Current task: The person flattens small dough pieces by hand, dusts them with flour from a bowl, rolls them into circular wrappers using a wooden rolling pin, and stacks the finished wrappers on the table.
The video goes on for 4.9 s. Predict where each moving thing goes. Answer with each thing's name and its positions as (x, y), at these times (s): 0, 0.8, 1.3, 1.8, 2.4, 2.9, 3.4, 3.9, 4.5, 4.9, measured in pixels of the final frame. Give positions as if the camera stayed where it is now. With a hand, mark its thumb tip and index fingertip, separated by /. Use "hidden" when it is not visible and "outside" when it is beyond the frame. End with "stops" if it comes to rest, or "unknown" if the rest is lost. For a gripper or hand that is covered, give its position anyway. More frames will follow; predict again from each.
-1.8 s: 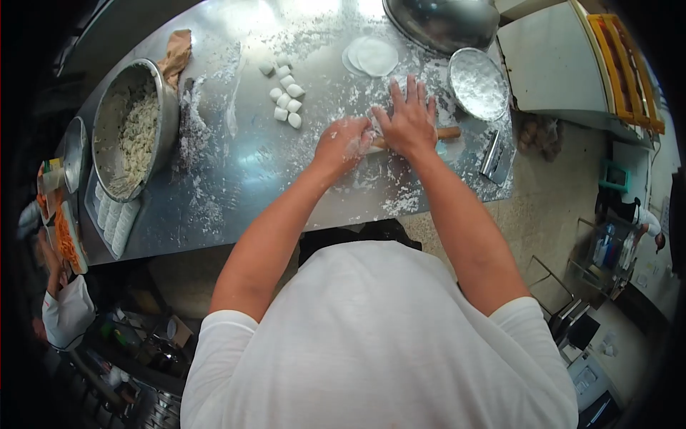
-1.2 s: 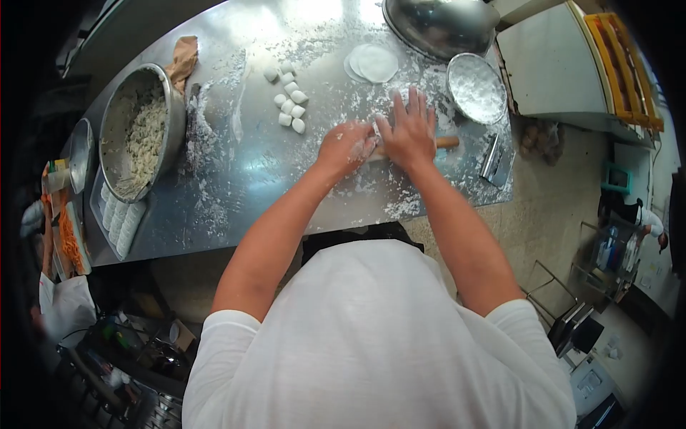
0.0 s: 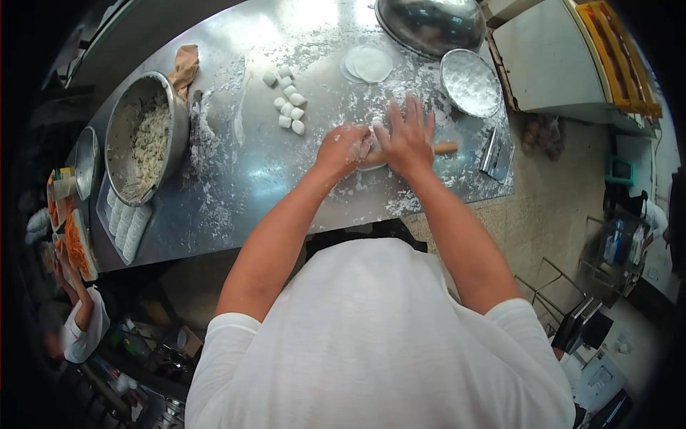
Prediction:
wooden rolling pin: (407, 154) (407, 189) (404, 172) (403, 167) (417, 180) (422, 171) (426, 169) (427, 168) (420, 171) (417, 172)
white dough piece: (371, 153) (368, 166) (368, 161) (364, 158) (368, 64) stops
white dough piece: (270, 79) (270, 79) (270, 79) (270, 79) (306, 65) (344, 54) hidden hidden (371, 138) (367, 146)
left hand: (368, 139)/(366, 130) (356, 154)/(355, 151) (357, 142)/(358, 135) (353, 158)/(349, 148) (298, 60)/(297, 43) (353, 65)/(350, 52) (454, 85)/(454, 82) (464, 94)/(463, 87) (392, 142)/(386, 127) (396, 141)/(402, 113)
right hand: (377, 127)/(395, 99) (391, 190)/(403, 161) (383, 163)/(394, 132) (376, 158)/(386, 128) (399, 187)/(408, 164) (404, 176)/(413, 155) (411, 175)/(418, 159) (410, 176)/(417, 159) (404, 180)/(411, 163) (404, 180)/(412, 161)

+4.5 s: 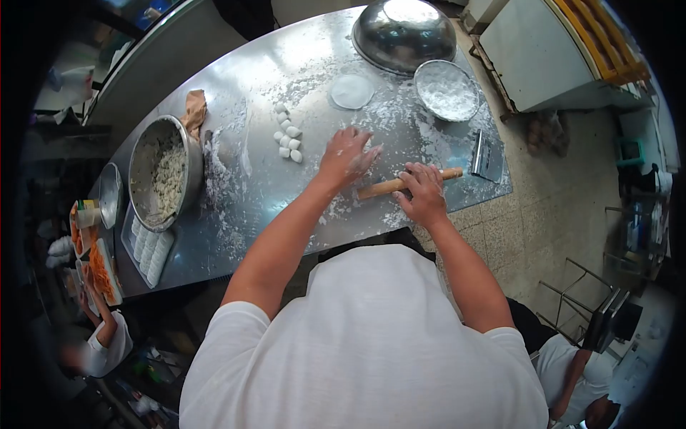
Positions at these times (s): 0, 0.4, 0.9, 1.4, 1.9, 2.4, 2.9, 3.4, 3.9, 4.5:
wooden rolling pin: (412, 182) (409, 184) (411, 186) (398, 159) (395, 153) (397, 160) (398, 172) (399, 193) (398, 189) (404, 196)
white dough piece: (359, 158) (356, 166) (353, 176) (363, 179) (363, 168) (362, 167) (363, 178) (366, 183) (370, 168) (371, 170)
left hand: (379, 158)/(373, 146) (385, 157)/(387, 131) (353, 171)/(354, 159) (363, 161)/(359, 160) (355, 161)/(353, 155) (351, 163)/(351, 159) (352, 177)/(350, 173) (351, 181)/(347, 180) (369, 158)/(365, 158) (360, 165)/(359, 166)
right hand: (398, 193)/(402, 176) (398, 193)/(403, 174) (399, 199)/(404, 179) (365, 135)/(375, 107) (363, 138)/(374, 110) (365, 144)/(376, 118) (369, 165)/(378, 136) (383, 201)/(390, 172) (387, 195)/(391, 171) (393, 206)/(398, 185)

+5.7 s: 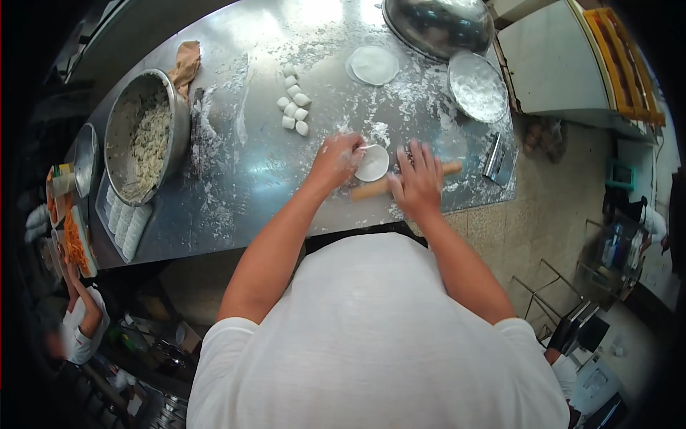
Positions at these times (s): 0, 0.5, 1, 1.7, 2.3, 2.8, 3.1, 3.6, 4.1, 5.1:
wooden rolling pin: (407, 180) (407, 162) (404, 150) (401, 172) (404, 183) (412, 172) (423, 168) (427, 169) (428, 168) (412, 174)
white dough piece: (371, 163) (369, 157) (365, 152) (367, 160) (370, 64) stops
white dough piece: (288, 71) (288, 71) (288, 71) (288, 71) (327, 62) (363, 58) (483, 85) hidden hidden hidden
left hand: (364, 152)/(362, 142) (363, 146)/(359, 135) (359, 145)/(358, 130) (362, 153)/(359, 147) (295, 74)/(288, 62) (367, 62)/(368, 49) (485, 87)/(489, 82) (451, 90)/(455, 88) (457, 96)/(461, 89) (403, 134)/(413, 109)
right hand: (391, 179)/(403, 150) (380, 142)/(397, 113) (370, 120)/(384, 91) (383, 169)/(391, 141) (391, 190)/(400, 168) (408, 180)/(417, 161) (411, 178)/(421, 159) (417, 183)/(426, 163) (418, 181)/(426, 160) (408, 186)/(417, 167)

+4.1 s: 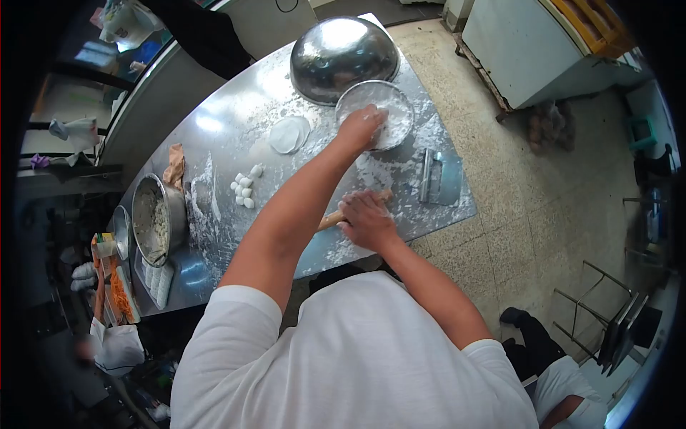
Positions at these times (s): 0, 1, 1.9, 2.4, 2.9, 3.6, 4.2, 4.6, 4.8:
wooden rolling pin: (349, 211) (340, 220) (340, 220) (344, 219) (342, 232) (330, 213) (333, 219) (336, 224) (328, 201)
white dough piece: hidden hidden (298, 209) (302, 218) (307, 227) (296, 218) stops
left hand: (376, 129)/(379, 120) (322, 187)/(324, 162) (298, 209)/(293, 203) (373, 129)/(371, 123) (312, 224)/(310, 218) (302, 218)/(302, 212) (296, 213)/(296, 211) (300, 223)/(299, 219) (295, 205)/(295, 199)
right hand: (344, 226)/(343, 205) (340, 232)/(342, 213) (338, 229)/(341, 210) (339, 231)/(341, 211) (333, 244)/(338, 218) (309, 201)/(317, 170) unknown

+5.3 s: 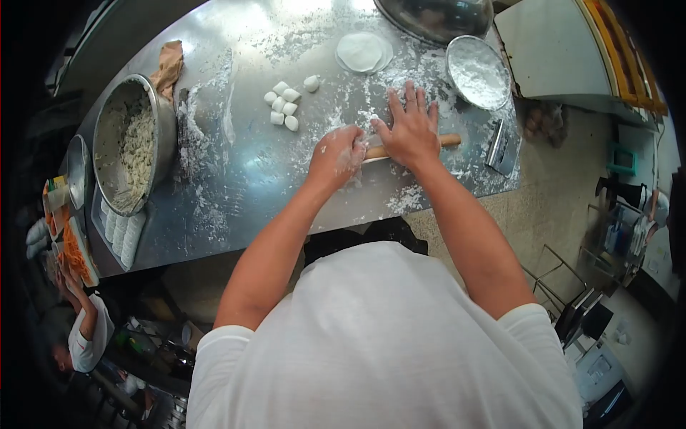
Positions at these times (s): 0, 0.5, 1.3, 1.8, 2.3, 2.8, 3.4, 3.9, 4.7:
wooden rolling pin: (409, 147) (409, 154) (402, 169) (404, 155) (401, 160) (401, 177) (409, 170) stops
white dough piece: (372, 151) (371, 160) (368, 159) (364, 154) (360, 161) (376, 91) (369, 69) (364, 52) (364, 52)
white dough piece: (312, 84) (312, 84) (312, 84) (312, 84) (312, 84) (312, 84) (402, 61) (395, 85) (384, 120)
left hand: (362, 146)/(358, 138) (362, 158)/(357, 153) (360, 146)/(357, 141) (361, 142)/(358, 132) (349, 155)/(349, 143) (369, 76)/(369, 69) (411, 66)/(409, 53) (471, 72)/(466, 65) (393, 124)/(395, 111)
right hand: (377, 124)/(394, 94) (375, 133)/(390, 102) (382, 161)/(395, 130) (373, 131)/(385, 98) (374, 148)/(381, 117) (389, 180)/(395, 156) (400, 173)/(404, 151) (405, 175)/(408, 158) (406, 180)/(408, 165)

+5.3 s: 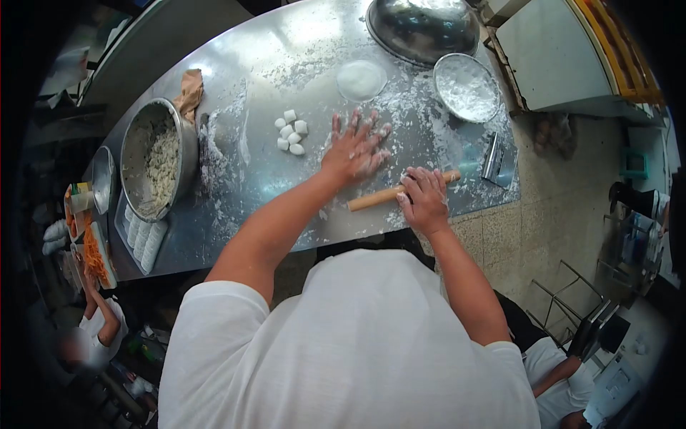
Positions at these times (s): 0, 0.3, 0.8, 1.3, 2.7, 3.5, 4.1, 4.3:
wooden rolling pin: (405, 190) (405, 189) (407, 189) (412, 189) (399, 173) (400, 177) (402, 175) (402, 171)
white dough piece: (369, 160) (364, 168) (391, 151) hidden (360, 176) (365, 176) stops
left hand: (382, 150)/(385, 121) (383, 138)/(383, 117) (388, 149)/(395, 138) (465, 96)/(462, 87) (361, 171)/(358, 166) (360, 178)/(359, 170) (360, 182)/(356, 178) (361, 164)/(360, 160)
right hand: (401, 193)/(405, 178) (402, 192)/(405, 177) (401, 194)/(404, 179) (403, 195)/(408, 179) (375, 161)/(386, 128) (374, 162)/(387, 130) (370, 156)/(384, 125) (371, 150)/(387, 119)

